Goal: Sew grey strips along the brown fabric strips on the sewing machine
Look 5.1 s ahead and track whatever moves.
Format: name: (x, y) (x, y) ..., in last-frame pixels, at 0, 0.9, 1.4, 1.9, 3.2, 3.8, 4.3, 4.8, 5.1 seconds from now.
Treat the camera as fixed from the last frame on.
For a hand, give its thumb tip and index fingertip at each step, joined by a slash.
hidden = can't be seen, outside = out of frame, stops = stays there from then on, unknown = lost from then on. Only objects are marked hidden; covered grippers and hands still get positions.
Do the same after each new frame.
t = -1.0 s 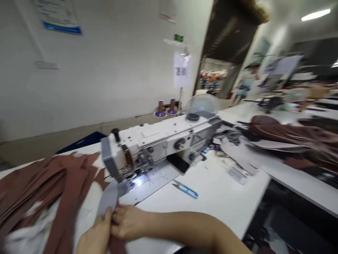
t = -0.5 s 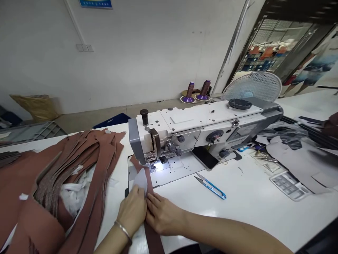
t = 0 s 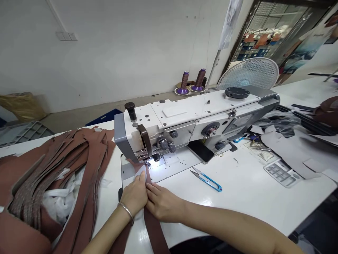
brown fabric strip: (154, 229) (156, 224) (155, 224) (157, 232) (154, 222) (152, 221) (149, 221) (146, 221) (145, 217)
left hand: (141, 187)/(143, 172) (143, 183)/(146, 167) (144, 181)/(147, 166) (144, 190)/(147, 178) (145, 184)/(149, 176) (145, 183)/(148, 175) (145, 182)/(149, 175) (144, 181)/(148, 174) (143, 179)/(148, 172)
right hand: (148, 204)/(145, 197) (150, 202)/(148, 197) (151, 199)/(147, 194) (152, 205)/(149, 198) (151, 197)/(148, 189) (150, 198)/(147, 189) (149, 197)/(147, 189) (148, 196)/(147, 188) (147, 195)/(146, 188)

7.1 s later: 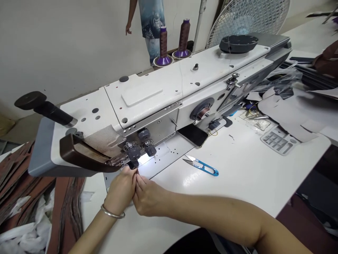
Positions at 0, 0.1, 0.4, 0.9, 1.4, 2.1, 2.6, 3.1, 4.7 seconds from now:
left hand: (133, 174)/(137, 174) (132, 176)/(137, 172) (130, 179)/(136, 170) (132, 177)/(137, 174) (133, 175)/(136, 170) (130, 175)/(135, 169) (132, 176)/(136, 169) (130, 177)/(134, 169) (126, 171)/(132, 166)
right hand: (136, 194)/(133, 187) (136, 194)/(134, 188) (136, 193)/(133, 185) (138, 193)/(135, 186) (139, 189)/(136, 183) (140, 185)/(135, 177) (144, 184)/(136, 176) (144, 185)/(135, 174) (144, 181)/(138, 177)

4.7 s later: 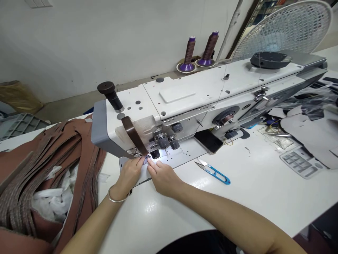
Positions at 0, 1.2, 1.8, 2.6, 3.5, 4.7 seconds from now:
brown fabric strip: (146, 164) (55, 223) (129, 230) hidden (123, 236) (149, 219)
grey fabric strip: hidden (64, 239) (143, 239) hidden outside (164, 237)
grey fabric strip: hidden hidden hidden hidden (48, 239) (78, 232)
left hand: (139, 162)/(145, 158) (106, 152)/(108, 155) (127, 160)/(129, 158) unknown
right hand: (155, 175)/(149, 169) (154, 176)/(147, 168) (131, 212)/(132, 203) unknown

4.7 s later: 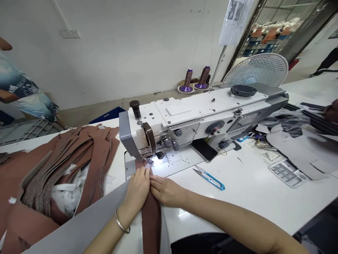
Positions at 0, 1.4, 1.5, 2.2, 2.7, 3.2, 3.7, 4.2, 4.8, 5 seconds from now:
brown fabric strip: (151, 219) (155, 216) (156, 217) (154, 217) (147, 221) (145, 224) (142, 227) (143, 227) (146, 219) (146, 218)
grey fabric strip: (165, 236) (169, 229) (170, 230) (167, 231) (159, 229) (157, 228) (155, 229) (151, 234) (150, 236) (148, 236)
grey fabric strip: (87, 224) (100, 217) (100, 217) (110, 214) (116, 209) (124, 199) (128, 191) (134, 178) (137, 173) (138, 173)
left hand: (144, 177)/(148, 170) (148, 171)/(152, 166) (149, 170)/(151, 167) (148, 176)/(150, 175) (148, 176)/(151, 173) (149, 176)/(152, 173) (149, 179)/(151, 175) (147, 183)/(151, 175) (149, 181)/(153, 172) (150, 181)/(152, 171)
right hand: (151, 192)/(150, 189) (154, 186)/(152, 184) (154, 184)/(152, 182) (154, 186)/(152, 184) (154, 186)/(152, 182) (155, 187)/(151, 181) (155, 187)/(150, 180) (155, 190)/(150, 182) (154, 191)/(150, 186) (154, 191)/(151, 186)

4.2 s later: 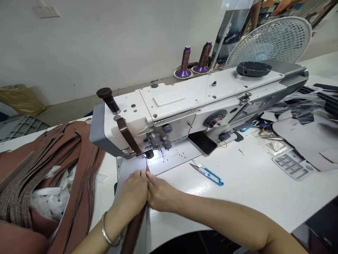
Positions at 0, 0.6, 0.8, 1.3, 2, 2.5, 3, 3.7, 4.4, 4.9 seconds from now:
brown fabric strip: (134, 229) (137, 221) (138, 219) (138, 214) (145, 208) (149, 198) (147, 174) (143, 196) (146, 167) (140, 179)
grey fabric strip: (143, 236) (141, 239) (140, 239) (138, 233) (146, 234) (159, 218) (154, 209) hidden hidden hidden
grey fabric strip: (124, 178) (128, 171) (129, 171) (130, 170) (131, 168) (132, 167) (134, 165) (137, 162) (141, 161) (143, 163)
left hand: (139, 182)/(145, 172) (141, 179)/(146, 168) (142, 180)/(146, 168) (141, 180)/(146, 167) (140, 181)/(145, 168) (141, 179)/(146, 167) (141, 176)/(146, 166) (140, 172)/(147, 171) (139, 169)/(146, 166) (137, 172)/(144, 164)
right hand: (147, 190)/(142, 181) (147, 190)/(143, 185) (147, 190)/(143, 185) (146, 190)/(143, 184) (145, 188)/(143, 183) (146, 184)/(144, 179) (147, 183)/(145, 178) (146, 181)/(143, 176) (147, 180)/(143, 174) (147, 180)/(144, 177)

